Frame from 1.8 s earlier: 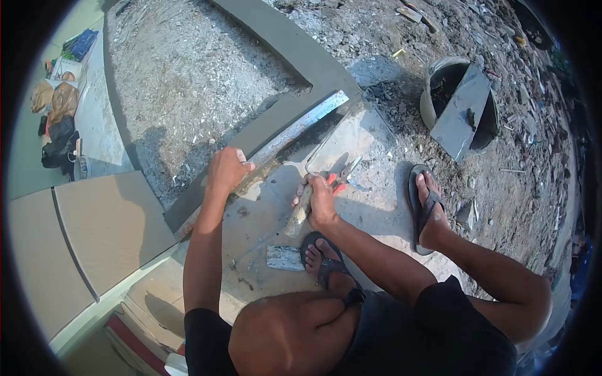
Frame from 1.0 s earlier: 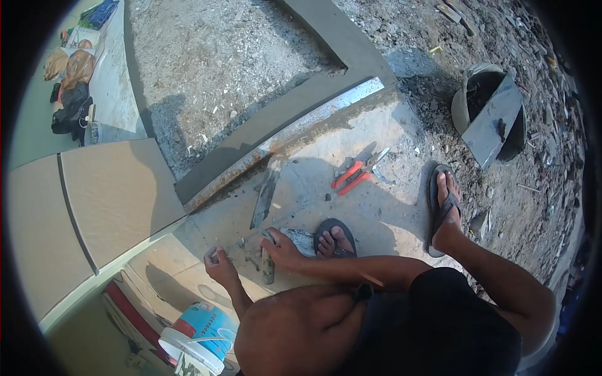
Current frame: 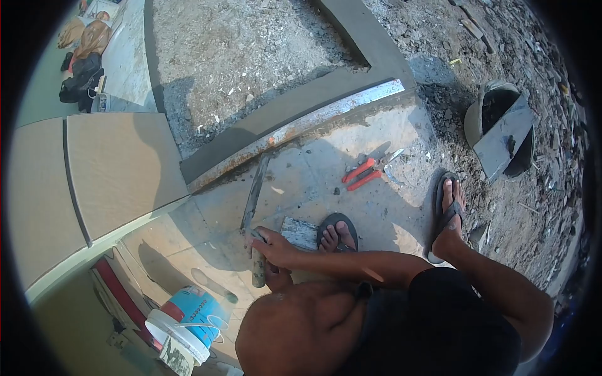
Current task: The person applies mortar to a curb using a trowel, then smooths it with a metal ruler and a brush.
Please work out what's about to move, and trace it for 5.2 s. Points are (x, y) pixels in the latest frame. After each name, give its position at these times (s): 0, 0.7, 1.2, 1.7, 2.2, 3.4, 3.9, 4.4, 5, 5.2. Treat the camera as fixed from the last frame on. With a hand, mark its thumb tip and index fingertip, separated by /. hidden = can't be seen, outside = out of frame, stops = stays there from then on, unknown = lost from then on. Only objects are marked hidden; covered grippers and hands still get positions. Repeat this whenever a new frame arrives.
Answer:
steel trowel with wooden handle: (250, 211) (519, 105) (555, 134) (505, 102) (505, 90) stops
long rusty metal straightedge: (292, 131) (292, 131) (292, 131) (292, 131) (295, 134) (292, 121) (287, 113) (276, 109) (273, 110) (278, 108)
left hand: (282, 259)/(277, 257) (243, 197)/(239, 194) (257, 191)/(253, 187) (229, 179)/(221, 169) (208, 186)/(203, 170) (203, 181)/(199, 167) (212, 167)/(203, 152) (197, 163)/(191, 151) (216, 179)/(201, 162) (281, 209)/(265, 192)
right hand: (251, 237)/(249, 238) (539, 160)/(540, 160) (575, 178)/(575, 168) (515, 93)/(511, 87) (395, 94)/(389, 84) (389, 75)/(382, 65) (399, 70)/(391, 60) (380, 65)/(373, 55) (380, 64)/(369, 51) (384, 45)/(377, 32)

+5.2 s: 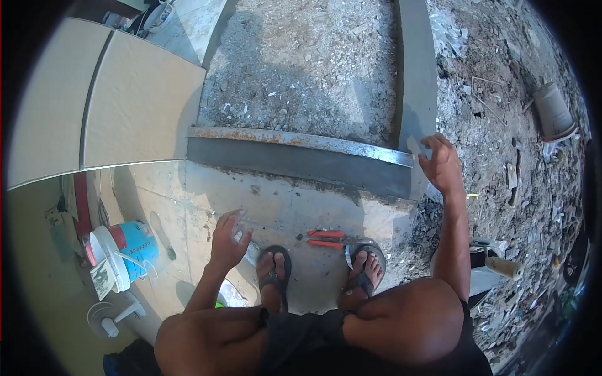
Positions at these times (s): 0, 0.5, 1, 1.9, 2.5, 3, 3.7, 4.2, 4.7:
left hand: (248, 231)/(244, 211) (268, 258)/(268, 246) (194, 149)/(192, 138) (194, 139)/(198, 125) (194, 139)/(199, 125) (193, 138)/(198, 124) (190, 139)/(196, 125) (193, 140)/(197, 126) (189, 138)/(192, 129)
right hand: (421, 157)/(425, 141) (408, 111)/(411, 97) (414, 163)/(411, 147) (411, 169)/(411, 146) (414, 167)/(412, 149) stops

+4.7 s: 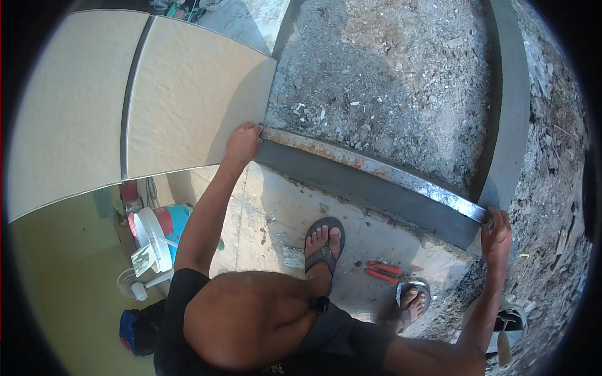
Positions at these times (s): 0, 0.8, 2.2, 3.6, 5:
steel trowel with wooden handle: (503, 334) (503, 334) (503, 334) (503, 334) (200, 249)
grey bucket of mortar: (496, 327) (496, 327) (496, 327) (493, 347) (246, 253)
rectangular grey plastering float: (493, 342) (493, 342) hidden (485, 358) (258, 249)
left hand: (255, 140)/(259, 129) (256, 135)/(263, 125) (349, 280)/(350, 263) (476, 351)/(469, 335) (192, 248)/(199, 244)
right hand: (487, 227)/(492, 209) (485, 227)/(491, 208) (493, 260)/(508, 239) unknown

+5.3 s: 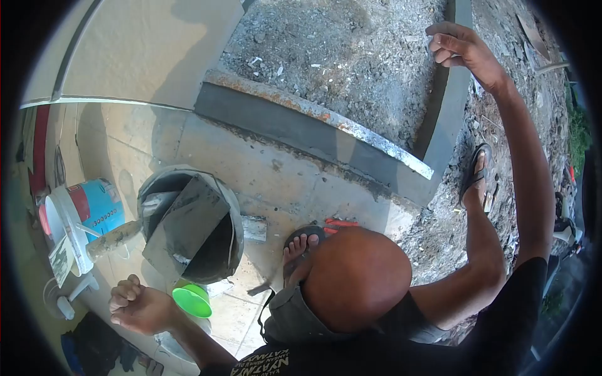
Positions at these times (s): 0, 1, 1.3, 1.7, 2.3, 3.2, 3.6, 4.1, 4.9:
steel trowel with wooden handle: (139, 227) (139, 227) (139, 227) (139, 227) (139, 227) (139, 227) (139, 227) (139, 227) (169, 245)
grey bucket of mortar: (191, 226) (191, 226) (191, 226) (191, 226) (191, 226) (191, 226) (191, 226) (191, 226) (221, 245)
rectangular grey plastering float: (186, 227) (186, 227) (186, 227) (186, 227) (186, 227) (186, 227) (186, 227) (186, 227) (219, 267)
right hand: (436, 37)/(426, 34) (391, 39)/(375, 42) (407, 32)/(395, 33) (424, 32)/(417, 32) (427, 81)/(415, 71) (421, 95)/(410, 87) (426, 109)/(414, 105) (432, 97)/(423, 88) (449, 182)/(434, 175)

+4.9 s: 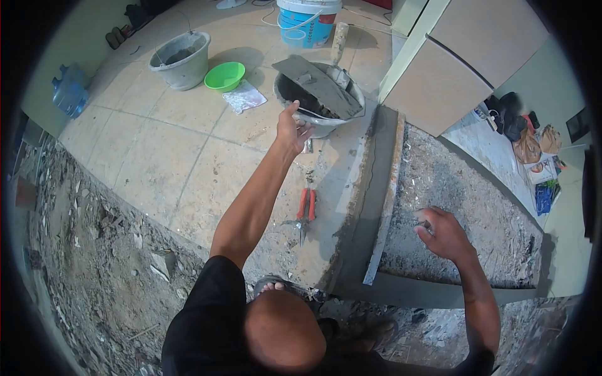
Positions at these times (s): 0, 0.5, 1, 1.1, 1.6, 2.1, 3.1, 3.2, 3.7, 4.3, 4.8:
steel trowel with wooden handle: (336, 64) (295, 123) (293, 148) (300, 157) (334, 129) (332, 141) (352, 148) (352, 147) (330, 139) (316, 139) (314, 148)
grey bucket of mortar: (319, 98) (276, 169) (268, 180) stops
rectangular grey plastering float: (317, 87) (272, 159) (264, 176) (264, 176) (264, 176) (262, 171) (268, 157) (269, 160) (218, 143) (232, 172) (232, 157)
left hand: (297, 101)/(297, 112) (233, 198)/(246, 203) (235, 178)/(246, 150) (243, 184)/(258, 163) (241, 158)/(240, 145) (236, 178)/(247, 180) (266, 167)/(272, 165) (265, 162)/(270, 158) (196, 194)/(222, 161) (228, 177)/(227, 151) (221, 154)/(230, 143)
right hand: (419, 230)/(419, 215) (374, 133)/(374, 111) (290, 124)/(285, 113) (310, 139)/(305, 130) (392, 133)/(392, 108) (378, 192)/(385, 190) (400, 209)/(400, 209) (400, 208)/(399, 209) (395, 218)/(392, 220) (374, 209)/(372, 209) (362, 207)/(357, 204)

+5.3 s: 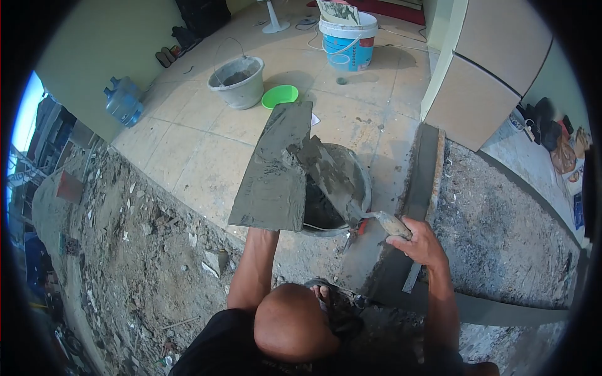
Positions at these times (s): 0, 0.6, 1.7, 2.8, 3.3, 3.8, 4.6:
steel trowel with wooden handle: (344, 193) (350, 152) (361, 198) (348, 205) (488, 167) (511, 248) (451, 225)
rectangular grey plastering float: (275, 169) (318, 189) (246, 155) (247, 140) (309, 183) (314, 179) (314, 179)
left hand: (254, 175)/(266, 164) (302, 181)/(321, 172) (247, 161)/(248, 148) (269, 151)/(261, 146) (310, 176)/(305, 169) (373, 179)/(373, 151) (422, 222)/(434, 190)
right hand: (388, 240)/(397, 231) (369, 211)/(379, 189) (373, 249)/(365, 243) (351, 252)/(342, 253) (492, 210)/(477, 213) (502, 282)/(494, 283) (448, 248)/(445, 249)

